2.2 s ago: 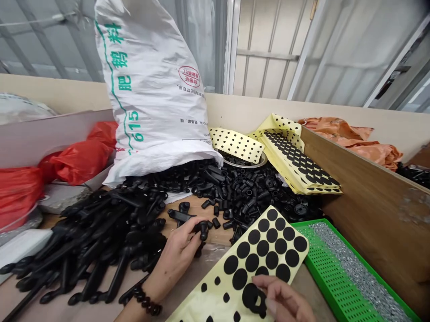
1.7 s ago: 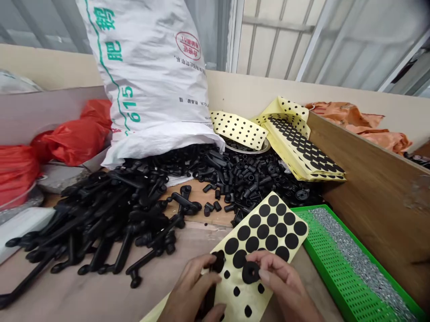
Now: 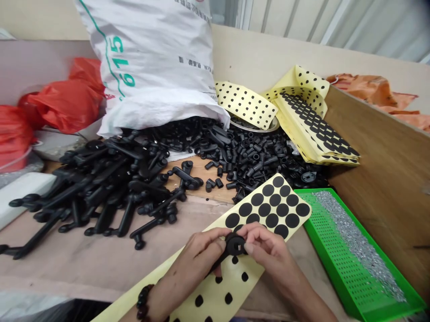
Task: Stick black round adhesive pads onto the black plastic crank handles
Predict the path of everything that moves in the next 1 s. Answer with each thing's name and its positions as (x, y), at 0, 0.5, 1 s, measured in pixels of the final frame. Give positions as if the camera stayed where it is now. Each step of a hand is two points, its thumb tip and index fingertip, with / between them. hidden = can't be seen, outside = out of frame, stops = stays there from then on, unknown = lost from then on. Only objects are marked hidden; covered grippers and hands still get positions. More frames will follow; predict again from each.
black plastic crank handle: (222, 253) (223, 251) (212, 248)
black round adhesive pad: (236, 246) (236, 244) (224, 243)
left hand: (228, 239)/(238, 235) (232, 245)/(236, 238) (224, 242)/(225, 240)
right hand: (246, 245)/(250, 252) (242, 245)/(248, 253) (233, 244)/(231, 250)

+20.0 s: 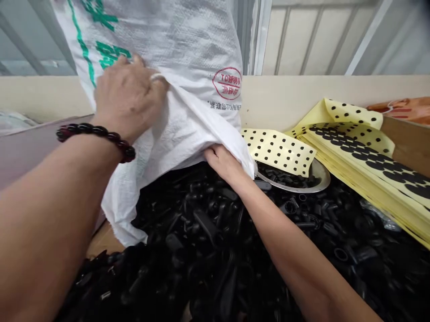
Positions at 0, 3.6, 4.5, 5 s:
white woven sack with green print: (165, 89) (164, 81) (168, 115) (168, 115)
bunch of black plastic crank handles: (198, 206) (203, 222) (206, 226) (233, 259)
left hand: (151, 71)/(158, 85) (150, 230)/(156, 187) (181, 209)/(198, 191) outside/(226, 285)
right hand: (207, 148)/(204, 151) (176, 181)/(177, 175) (195, 194)/(183, 181) (299, 238)/(279, 230)

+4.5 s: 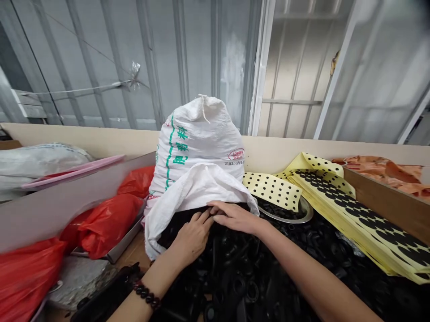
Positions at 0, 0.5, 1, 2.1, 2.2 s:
bunch of black plastic crank handles: (218, 246) (241, 263) (240, 282) stops
left hand: (204, 228)/(215, 216) (235, 294)/(240, 266) unknown
right hand: (217, 216)/(208, 207) (281, 244)/(270, 242) outside outside outside

